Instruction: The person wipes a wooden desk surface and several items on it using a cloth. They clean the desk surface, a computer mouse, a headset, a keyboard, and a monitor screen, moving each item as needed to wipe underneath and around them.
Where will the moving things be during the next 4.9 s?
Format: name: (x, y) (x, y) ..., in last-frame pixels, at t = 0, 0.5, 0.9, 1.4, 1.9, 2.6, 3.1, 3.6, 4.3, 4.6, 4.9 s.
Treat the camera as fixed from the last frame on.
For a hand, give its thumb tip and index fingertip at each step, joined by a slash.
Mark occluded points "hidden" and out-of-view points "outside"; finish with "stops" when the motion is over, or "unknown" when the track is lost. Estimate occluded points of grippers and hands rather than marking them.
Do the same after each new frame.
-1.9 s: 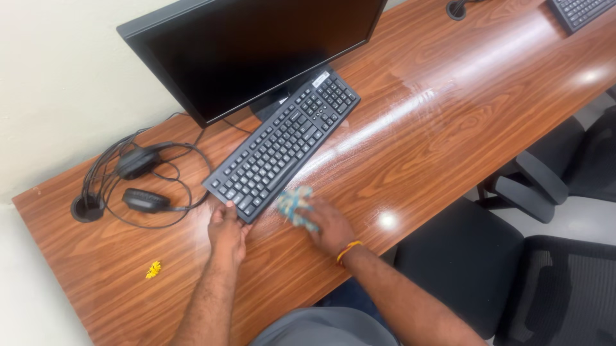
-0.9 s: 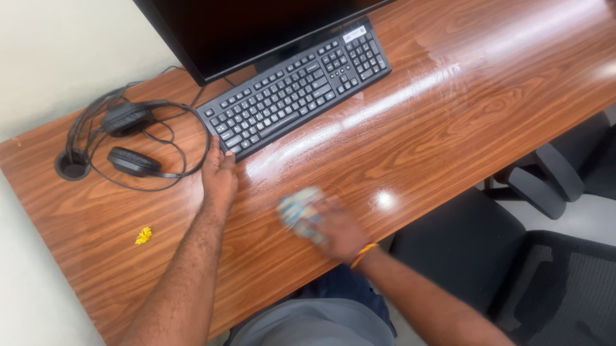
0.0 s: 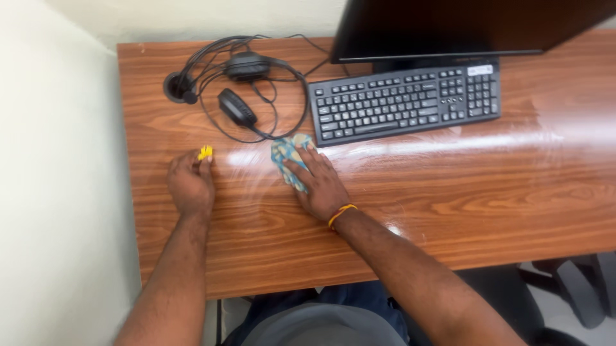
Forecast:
blue and cream patterned cloth: (293, 159) (253, 241) (226, 220) (191, 155) (218, 151) (230, 13) outside (218, 1) (262, 47) (261, 35) (258, 40)
small yellow flower: (205, 153) (292, 100) stops
left hand: (209, 158)/(199, 151) (177, 182)/(173, 178) (187, 229)/(201, 217) (188, 246)/(196, 233) (235, 212)/(215, 217) (257, 149)/(229, 151) (254, 148)/(224, 151) (254, 152)/(224, 155) (261, 156)/(231, 159) (266, 158)/(235, 161) (270, 162)/(239, 164)
right hand: (297, 187)/(285, 160) (282, 248)/(257, 248) (255, 228)/(229, 229) (203, 176)/(189, 160) (236, 169)/(221, 155) (229, 38)/(223, 12) (215, 17)/outside (220, 24)/outside (263, 76)/(262, 48) (262, 70)/(256, 41) (260, 65)/(253, 36)

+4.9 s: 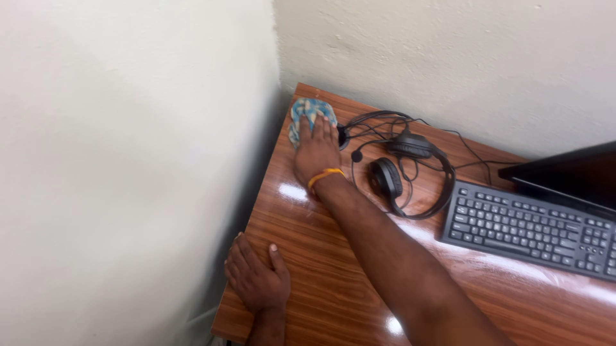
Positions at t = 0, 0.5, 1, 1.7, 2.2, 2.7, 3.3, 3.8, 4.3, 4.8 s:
blue and cream patterned cloth: (311, 118) (333, 122) (345, 165) (324, 194) (300, 200) (301, 215) (313, 177) (316, 175) (291, 231) (299, 257)
left hand: (272, 243)/(238, 233) (277, 254)/(242, 243) (283, 262)/(249, 252) (295, 272)/(263, 255) (297, 272)/(267, 255) (299, 271)/(268, 254) (299, 270)/(269, 254) (299, 271)/(270, 255) (301, 281)/(274, 264) (301, 306)/(279, 286)
right hand: (302, 142)/(307, 113) (313, 145)/(332, 117) (340, 195)/(351, 162) (347, 216)/(314, 193) (309, 213)/(304, 192) (307, 219)/(309, 204) (308, 186)/(303, 165) (311, 184)/(307, 163) (281, 245)/(271, 225) (300, 269)/(284, 249)

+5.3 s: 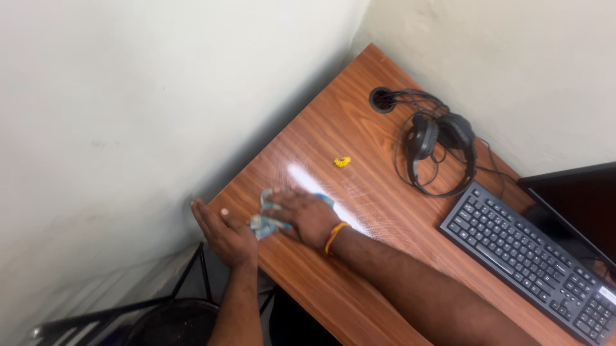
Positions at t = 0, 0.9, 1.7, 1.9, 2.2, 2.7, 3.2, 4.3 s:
blue and cream patterned cloth: (274, 213) (271, 221) (233, 191) (237, 196) (262, 228) (307, 268) (269, 228) outside
left hand: (221, 208)/(196, 203) (257, 238)/(242, 215) (205, 199)/(202, 184) (211, 208)/(211, 193) (245, 242)/(236, 224) (287, 276)/(278, 259) (243, 233)/(223, 222) outside
right hand: (277, 230)/(262, 211) (277, 256)/(256, 243) (224, 213)/(209, 194) (225, 221)/(212, 200) (259, 257)/(241, 237) (307, 297)/(282, 275) (257, 256)/(241, 230) outside

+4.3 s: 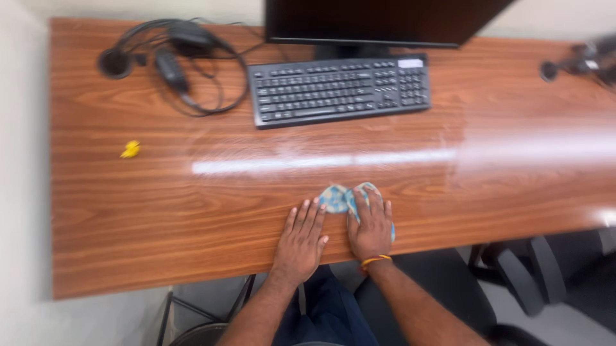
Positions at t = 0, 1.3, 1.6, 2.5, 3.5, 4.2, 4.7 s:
blue and cream patterned cloth: (350, 202) (448, 153) (471, 125) (483, 33) (508, 47) (513, 40) (523, 64)
black wired mouse: hidden hidden hidden (454, 16) (454, 16) (487, 82) (489, 92)
left hand: (327, 236)/(321, 205) (420, 197)/(430, 163) (450, 174)/(453, 137) (473, 136)/(466, 100) (472, 136)/(465, 100) (474, 135)/(465, 101) (485, 138)/(484, 101)
right hand: (348, 212)/(354, 189) (440, 171)/(450, 148) (461, 143)/(469, 120) (455, 48)/(457, 28) (483, 40)/(493, 26) (492, 82)/(481, 60) (534, 79)/(535, 72)

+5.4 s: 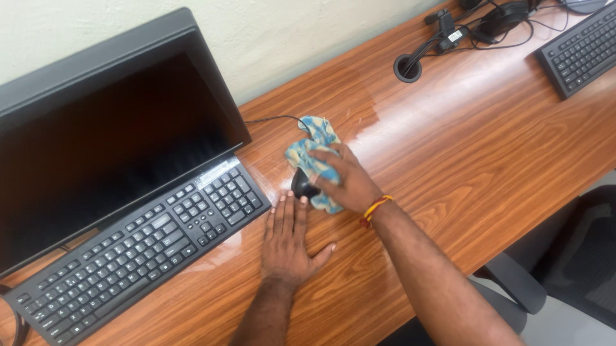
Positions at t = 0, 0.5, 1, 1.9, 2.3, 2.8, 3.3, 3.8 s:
blue and cream patterned cloth: (314, 159) (319, 164) (315, 167) (325, 160) (339, 182) (334, 139) (315, 101) (385, 105)
right hand: (314, 185)/(312, 154) (311, 192)/(314, 175) (312, 185)/(307, 171) (318, 188)/(319, 167) (312, 214)/(320, 192) (333, 158)/(337, 137) (314, 116)/(318, 95) (382, 119)/(390, 104)

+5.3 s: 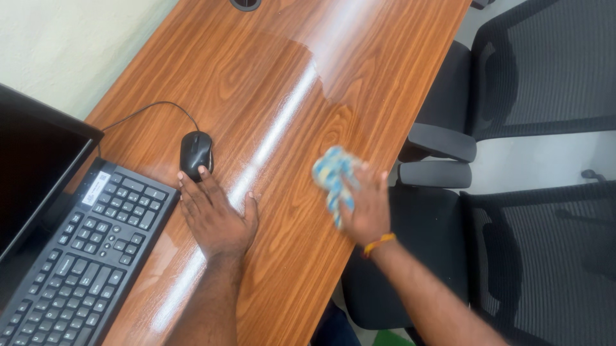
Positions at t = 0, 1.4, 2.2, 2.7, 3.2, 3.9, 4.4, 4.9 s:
blue and cream patterned cloth: (337, 179) (369, 94) (301, 92) (350, 9) outside outside (398, 70) (324, 189)
left hand: (248, 195)/(197, 168) (292, 129)/(271, 107) (285, 129)/(267, 108) (283, 128)/(263, 101) (280, 125)/(260, 102) (283, 130)/(266, 105) (284, 137)/(267, 112) (285, 142)/(266, 116)
right hand: (340, 199)/(342, 175) (366, 117)/(370, 93) (309, 119)/(302, 94) (342, 29)/(349, 12) (178, 7)/outside (334, 11)/outside (390, 92)/(398, 73) (329, 223)/(326, 189)

